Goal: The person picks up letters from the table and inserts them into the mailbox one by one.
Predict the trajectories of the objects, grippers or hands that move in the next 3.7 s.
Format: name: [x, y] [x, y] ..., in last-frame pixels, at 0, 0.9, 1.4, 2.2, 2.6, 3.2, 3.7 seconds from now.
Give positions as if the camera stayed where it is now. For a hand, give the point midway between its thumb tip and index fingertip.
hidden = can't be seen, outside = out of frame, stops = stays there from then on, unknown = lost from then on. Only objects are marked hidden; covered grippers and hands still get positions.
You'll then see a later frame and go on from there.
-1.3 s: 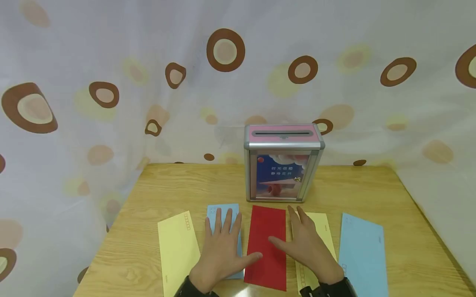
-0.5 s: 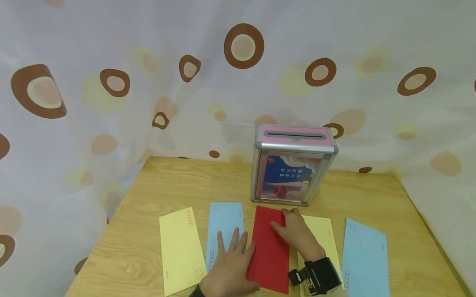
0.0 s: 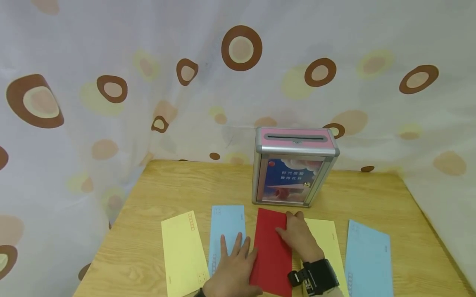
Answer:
red envelope: [272, 250] [272, 248] [271, 249] [276, 230] [274, 218] [291, 187] [310, 154]
left hand: [266, 265] [265, 265] [265, 267] [267, 242] [262, 233] [267, 198] [275, 165]
right hand: [286, 218] [287, 218] [289, 218] [299, 204] [301, 201] [332, 176] [368, 142]

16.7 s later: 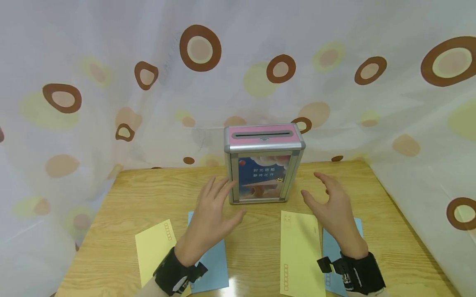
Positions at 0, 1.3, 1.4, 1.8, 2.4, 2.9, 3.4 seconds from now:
yellow envelope: [301, 252] [301, 252] [301, 252] [294, 256] [269, 234] [261, 204] [256, 150]
left hand: [245, 194] [238, 239] [240, 240] [250, 246] [257, 245] [247, 217] [240, 173]
right hand: [310, 181] [311, 222] [310, 222] [309, 222] [293, 202] [283, 177] [283, 133]

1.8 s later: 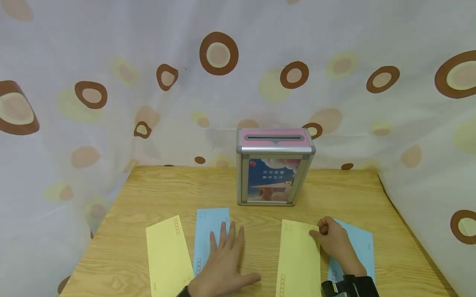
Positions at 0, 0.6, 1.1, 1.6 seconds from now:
yellow envelope: [299, 260] [276, 235] [269, 204] [268, 151]
left hand: [257, 246] [264, 244] [255, 216] [251, 172]
right hand: [316, 227] [301, 204] [293, 179] [295, 135]

